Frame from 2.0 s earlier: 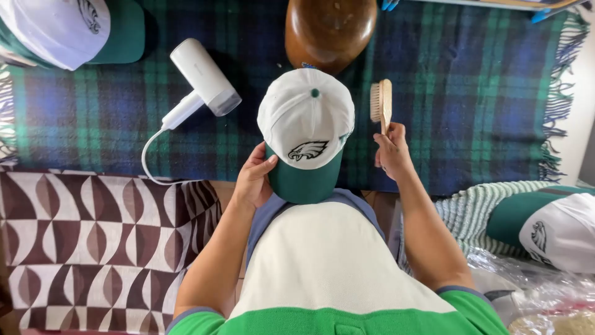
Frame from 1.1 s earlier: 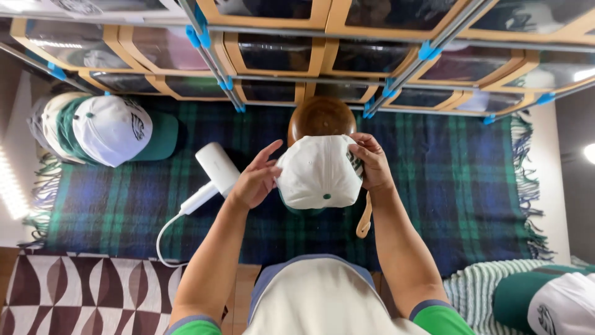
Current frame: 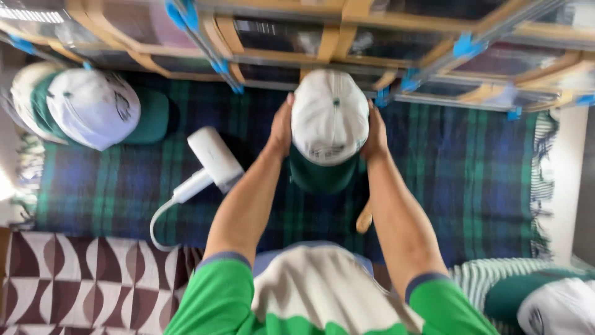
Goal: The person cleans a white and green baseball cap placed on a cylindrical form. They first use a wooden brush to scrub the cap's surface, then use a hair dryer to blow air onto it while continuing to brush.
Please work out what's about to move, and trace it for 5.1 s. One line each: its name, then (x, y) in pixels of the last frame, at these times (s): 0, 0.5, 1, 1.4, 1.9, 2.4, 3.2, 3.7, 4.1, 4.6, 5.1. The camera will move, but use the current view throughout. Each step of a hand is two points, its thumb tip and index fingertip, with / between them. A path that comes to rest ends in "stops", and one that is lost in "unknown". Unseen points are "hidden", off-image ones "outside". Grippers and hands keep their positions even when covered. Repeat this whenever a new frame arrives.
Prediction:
white and green baseball cap: (328, 128) (320, 201) (316, 204) (318, 192) (316, 199) (315, 201) (316, 202) (316, 204) stops
wooden brush: (364, 217) (364, 217) (364, 217) (364, 217) (364, 217) (364, 217) (364, 217) (364, 217) (381, 204) (378, 208) (358, 179)
left hand: (293, 95)/(301, 96) (282, 173)/(291, 163) (295, 159)/(302, 156) (286, 218)/(288, 215) (270, 206)/(265, 193) (312, 151)/(310, 158) (275, 179)/(277, 171) (276, 206)/(282, 197) (283, 225)/(288, 231) (301, 208)/(285, 187) (298, 188)/(293, 165)
right hand: (368, 98)/(362, 94) (359, 170)/(349, 158) (350, 171)/(339, 161) (345, 227)/(347, 218) (362, 214)/(362, 206) (334, 155)/(330, 153) (372, 183)/(362, 169) (360, 185)/(347, 175) (366, 216)/(380, 215) (383, 215)/(393, 205) (371, 182)/(370, 173)

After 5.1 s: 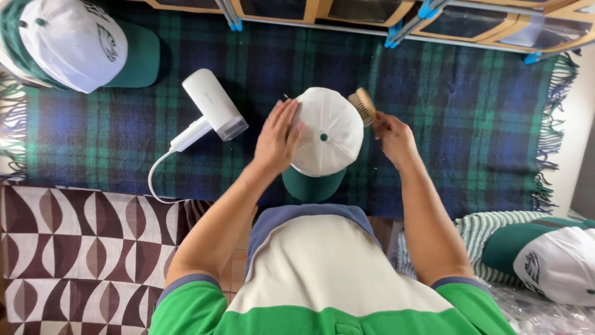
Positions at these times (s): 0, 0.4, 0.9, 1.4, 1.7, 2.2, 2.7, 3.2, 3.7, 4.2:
wooden brush: (367, 111) (379, 112) (363, 113) (344, 127) (360, 136) (371, 159) (375, 153) (373, 150) (366, 101) (355, 145)
left hand: (301, 126)/(296, 102) (307, 91)/(316, 91) (303, 98)/(310, 96) (289, 92)/(297, 88) (302, 125)/(301, 104) (301, 122)/(298, 104) (301, 123)/(298, 107) stops
right hand: (377, 124)/(376, 116) (382, 138)/(389, 121) (373, 126)/(367, 126) (352, 157)/(349, 142) (364, 167)/(364, 152) (371, 171)/(370, 165) (374, 170)/(374, 161) (373, 163)/(370, 159) (375, 111)/(369, 105) (354, 171)/(358, 154)

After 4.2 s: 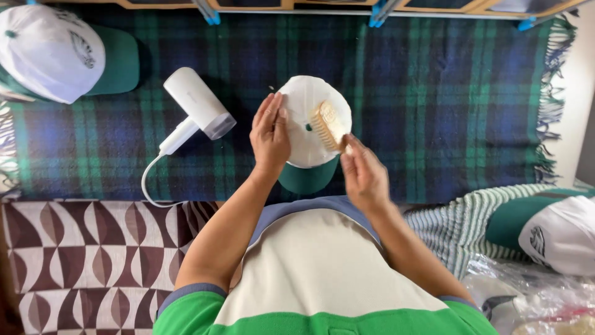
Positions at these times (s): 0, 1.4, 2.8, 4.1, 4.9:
wooden brush: (332, 129) (373, 160) (368, 151) (298, 100) (301, 74)
left hand: (283, 113)/(278, 96) (277, 156)/(280, 160) (277, 161)/(280, 170) (272, 124)/(278, 114) (287, 90)/(283, 92)
right hand: (344, 156)/(346, 138) (379, 175)/(385, 161) (371, 169)/(372, 165) (350, 120)/(348, 114) (343, 87)/(336, 88)

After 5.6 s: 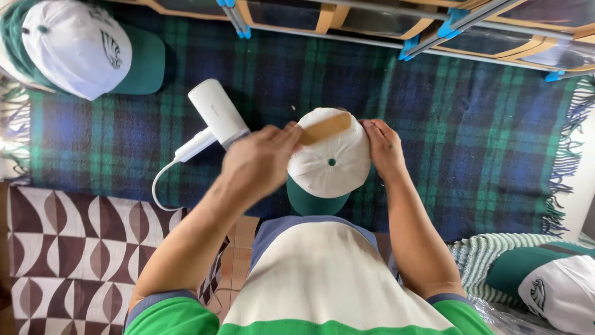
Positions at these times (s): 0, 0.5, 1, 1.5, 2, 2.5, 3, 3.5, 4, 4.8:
wooden brush: (322, 129) (293, 107) (284, 143) (278, 159) (283, 156) (271, 156) (276, 168) (307, 130) (319, 124) (323, 103)
left hand: (297, 145)/(304, 128) (282, 119)/(276, 122) (274, 160)/(272, 153) (273, 175)/(276, 170) (278, 177)/(279, 164) (270, 177)/(263, 164) (277, 182)/(278, 179) (288, 152)/(285, 137) (298, 136)/(295, 126) (310, 99)/(303, 102)
right hand: (367, 123)/(357, 124) (370, 123)/(362, 118) (357, 121)/(350, 114) (359, 118)/(353, 113) (361, 117)/(354, 113) (360, 116)/(354, 112) (359, 116)/(352, 112) (361, 118)/(353, 114) (367, 120)/(357, 119) (375, 128)/(367, 129)

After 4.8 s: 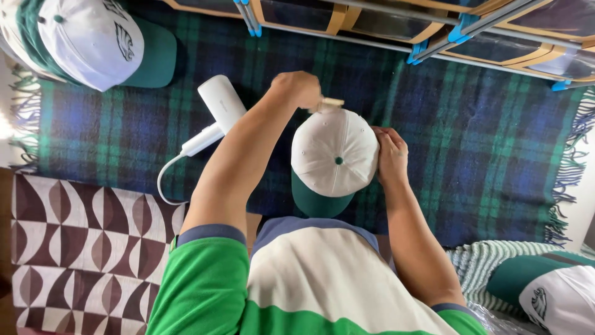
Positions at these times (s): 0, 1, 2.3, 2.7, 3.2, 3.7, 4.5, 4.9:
wooden brush: (328, 103) (324, 157) (278, 161) (272, 168) (320, 196) (323, 214) (301, 196) (305, 212)
left hand: (315, 100)/(307, 102) (311, 183)/(304, 167) (277, 180)/(271, 188) (271, 188)/(269, 194) (286, 199)/(277, 185) (297, 189)/(298, 183) (275, 181)/(293, 192) (283, 183)/(293, 188)
right hand: (379, 130)/(371, 130) (362, 119)/(358, 113) (371, 121)/(361, 118) (367, 144)/(369, 157) (334, 214)/(339, 208) (338, 228)/(351, 228) (311, 212)/(326, 218) (317, 221)/(331, 220)

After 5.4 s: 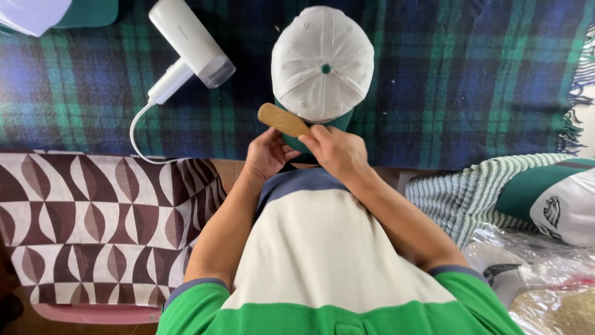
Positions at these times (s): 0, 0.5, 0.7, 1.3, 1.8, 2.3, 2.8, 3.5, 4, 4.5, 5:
wooden brush: (287, 123) (359, 139) (375, 120) (351, 135) (314, 156) (380, 101) (342, 105) (377, 98) (319, 145) (287, 121) (359, 134)
left hand: (273, 126)/(282, 133) (281, 129)/(285, 131) (281, 130)/(284, 131) (283, 128)/(288, 130) (286, 130)/(290, 133) (284, 128)/(289, 131) (273, 103)/(279, 105) (273, 110)/(282, 124) (275, 114)/(281, 121) (244, 125)/(274, 124) (284, 124)/(289, 123)
right hand: (302, 139)/(319, 141) (375, 148)/(385, 147) (385, 133)/(396, 129) (368, 144)/(379, 142) (338, 157)/(345, 149) (361, 133)/(368, 135) (357, 121)/(361, 105) (376, 123)/(362, 123) (343, 164)/(345, 154) (305, 144)/(321, 141) (373, 147)/(381, 144)

